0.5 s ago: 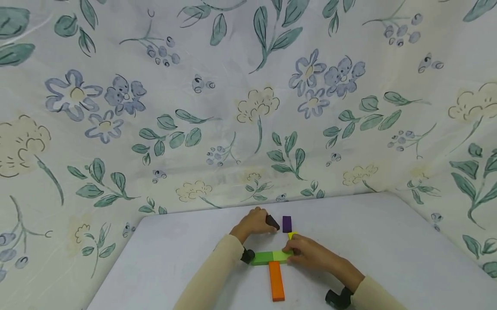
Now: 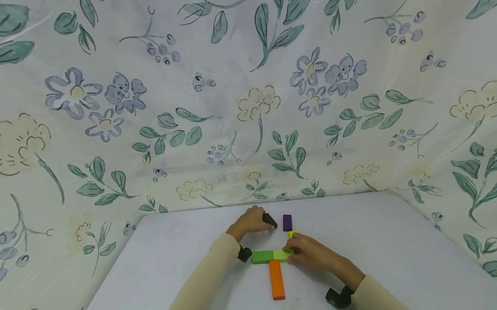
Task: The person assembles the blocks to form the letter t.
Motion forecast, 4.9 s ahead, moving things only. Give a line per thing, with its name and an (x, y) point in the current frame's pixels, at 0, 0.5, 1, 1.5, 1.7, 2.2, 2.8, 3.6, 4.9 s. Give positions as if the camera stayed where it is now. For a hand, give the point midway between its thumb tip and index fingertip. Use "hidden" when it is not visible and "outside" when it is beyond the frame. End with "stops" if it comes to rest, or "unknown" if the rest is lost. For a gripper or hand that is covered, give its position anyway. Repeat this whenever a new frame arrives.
dark brown block: (270, 220) (269, 221) (267, 221) (267, 222) (266, 222) (267, 225) (269, 230) (271, 238) (271, 241)
left hand: (264, 224) (264, 224) (262, 224) (262, 225) (262, 225) (262, 228) (264, 233) (267, 241) (267, 244)

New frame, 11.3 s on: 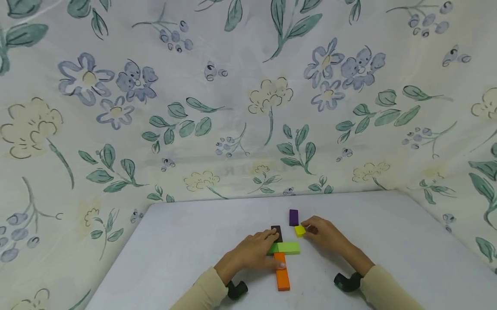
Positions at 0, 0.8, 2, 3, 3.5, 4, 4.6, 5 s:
yellow cube: (300, 231) (301, 230) (301, 231) (302, 236) (305, 241) (305, 248) (305, 263) (300, 274)
right hand: (297, 231) (298, 231) (297, 232) (299, 239) (301, 244) (302, 250) (301, 266) (298, 276)

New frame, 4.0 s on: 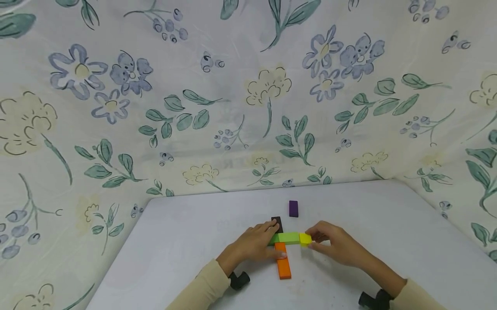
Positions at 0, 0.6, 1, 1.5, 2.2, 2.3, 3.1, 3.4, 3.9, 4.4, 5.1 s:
yellow cube: (305, 239) (306, 254) (302, 264) (299, 278) (298, 283) stops
right hand: (302, 241) (302, 256) (299, 266) (297, 279) (295, 287) stops

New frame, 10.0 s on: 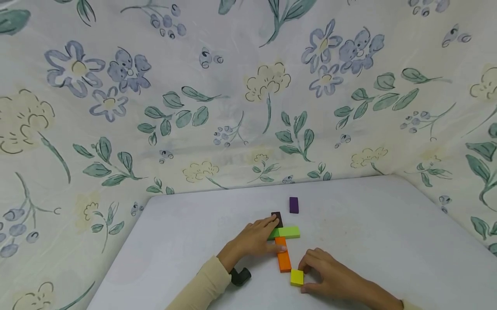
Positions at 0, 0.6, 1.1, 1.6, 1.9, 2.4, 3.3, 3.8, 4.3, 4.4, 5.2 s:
purple block: (294, 205) (294, 205) (294, 205) (294, 205) (294, 205) (294, 205) (294, 204) (295, 206) (295, 208) (296, 209) (308, 214)
right hand: (293, 282) (294, 282) (298, 266) (300, 235) (301, 218) (295, 201) (289, 204) (289, 208) (290, 211) (290, 212) (301, 216)

